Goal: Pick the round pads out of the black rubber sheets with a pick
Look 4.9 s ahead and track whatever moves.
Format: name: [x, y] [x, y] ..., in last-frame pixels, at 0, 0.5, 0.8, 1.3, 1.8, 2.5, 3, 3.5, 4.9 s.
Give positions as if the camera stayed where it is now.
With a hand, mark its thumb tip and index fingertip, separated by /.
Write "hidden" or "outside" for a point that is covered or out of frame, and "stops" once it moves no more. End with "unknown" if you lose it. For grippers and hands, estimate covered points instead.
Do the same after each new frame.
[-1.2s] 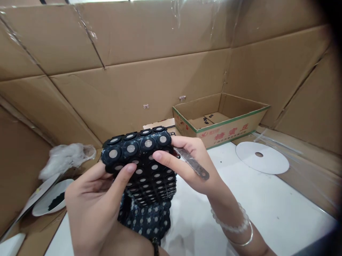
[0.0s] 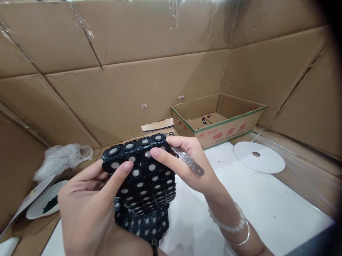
black rubber sheet with round silver pads: [142, 173] [141, 170] [142, 171] [161, 175] [170, 191] [173, 212] [168, 208] [166, 200] [171, 181]
flat metal pick: [186, 160] [186, 160] [190, 156] [214, 154] [241, 173] [244, 189] [238, 192] [240, 185] [242, 175]
left hand: [130, 162]/[118, 154] [133, 159]/[119, 151] [126, 153]/[114, 149] [153, 155]/[144, 149] [154, 164]/[132, 158] [157, 174]/[145, 170] [155, 177]/[142, 172] unknown
right hand: [147, 149]/[161, 161] [146, 151]/[161, 162] [148, 161]/[171, 167] [173, 142]/[167, 140] [188, 150]/[176, 151] [189, 163]/[184, 172] [186, 169]/[188, 178] [189, 165]/[191, 176] [196, 149]/[195, 164]

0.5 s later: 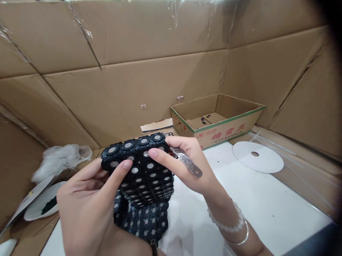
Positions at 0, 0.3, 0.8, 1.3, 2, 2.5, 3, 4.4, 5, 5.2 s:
black rubber sheet with round silver pads: [140, 171] [141, 172] [160, 176] [169, 192] [171, 212] [166, 209] [165, 201] [169, 181] [178, 186] [182, 187]
flat metal pick: [185, 161] [189, 157] [212, 154] [239, 173] [242, 189] [236, 192] [238, 186] [240, 175] [237, 166] [237, 164]
left hand: [132, 159]/[118, 152] [124, 153]/[113, 150] [152, 156]/[143, 149] [153, 165]/[131, 158] [155, 174]/[144, 170] [154, 178]/[140, 173] unknown
right hand: [145, 152]/[160, 162] [147, 161]/[170, 168] [172, 142]/[166, 141] [186, 150]/[174, 152] [187, 163]/[182, 173] [184, 169]/[186, 179] [187, 166]/[189, 177] [194, 149]/[194, 164] [196, 145]/[192, 155] [197, 141]/[196, 158]

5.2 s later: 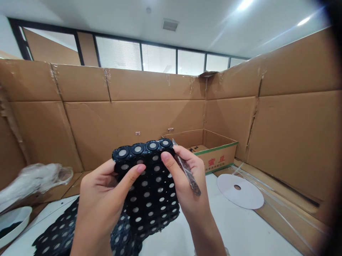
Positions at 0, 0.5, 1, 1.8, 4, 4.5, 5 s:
black rubber sheet with round silver pads: [148, 185] [148, 198] [145, 197] [140, 193] [144, 173] [146, 174] [144, 177]
flat metal pick: [185, 169] [186, 167] [187, 171] [183, 169] hidden hidden [173, 158]
left hand: [147, 163]/[142, 158] [143, 162]/[138, 164] [141, 156]/[133, 162] [112, 152]/[115, 175] [127, 150]/[124, 162] [127, 148]/[130, 156] [125, 148]/[133, 162]
right hand: [161, 151]/[162, 165] [159, 150]/[160, 168] [156, 150]/[174, 177] [153, 158]/[151, 170] [159, 145]/[154, 154] [161, 148]/[163, 158] [157, 149]/[158, 160]

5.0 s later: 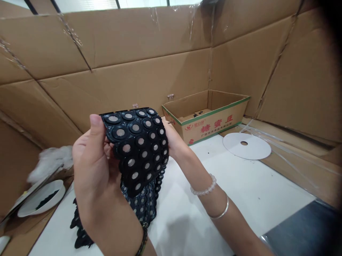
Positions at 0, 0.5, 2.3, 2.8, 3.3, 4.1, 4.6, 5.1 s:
black rubber sheet with round silver pads: [138, 146] [132, 151] [157, 143] [154, 145] [145, 155] [150, 139] [147, 143] [147, 137]
flat metal pick: [170, 122] [168, 121] [185, 133] [183, 134] [186, 115] [189, 114] [186, 114] [215, 102]
left hand: [98, 115]/[117, 131] [92, 117]/[113, 144] unknown
right hand: [149, 115]/[154, 127] [146, 106]/[138, 99] unknown

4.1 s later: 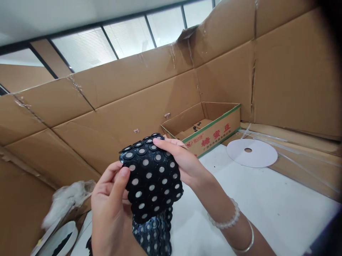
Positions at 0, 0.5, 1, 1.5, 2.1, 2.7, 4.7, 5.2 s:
black rubber sheet with round silver pads: [151, 176] [150, 181] [148, 176] [128, 182] [131, 178] [138, 197] [131, 207] [130, 202]
flat metal pick: [182, 146] [179, 146] [198, 139] [151, 197] [152, 191] [154, 181] hidden hidden
left hand: [132, 165]/[124, 163] [126, 166]/[126, 160] [132, 173]/[121, 161] [122, 178]/[107, 161] [129, 175]/[114, 160] [140, 183]/[129, 158] [90, 178]/[110, 164] [73, 183]/[106, 161]
right hand: [152, 138]/[153, 144] [147, 142]/[149, 149] [186, 125]/[185, 122] [127, 202]/[127, 200] [131, 187]/[132, 198] [130, 181]/[131, 186] unknown

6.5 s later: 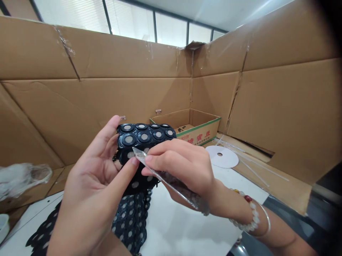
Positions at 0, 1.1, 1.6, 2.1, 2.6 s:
black rubber sheet with round silver pads: [143, 151] [163, 151] [200, 160] [160, 167] [116, 175]
flat metal pick: [170, 181] [202, 162] [264, 109] [235, 133] [206, 157]
left hand: [141, 158]/[118, 119] [174, 149]/[138, 107] [200, 165]/[165, 108] unknown
right hand: [146, 170]/[149, 174] [172, 145]/[165, 151] [260, 106]/[259, 117] unknown

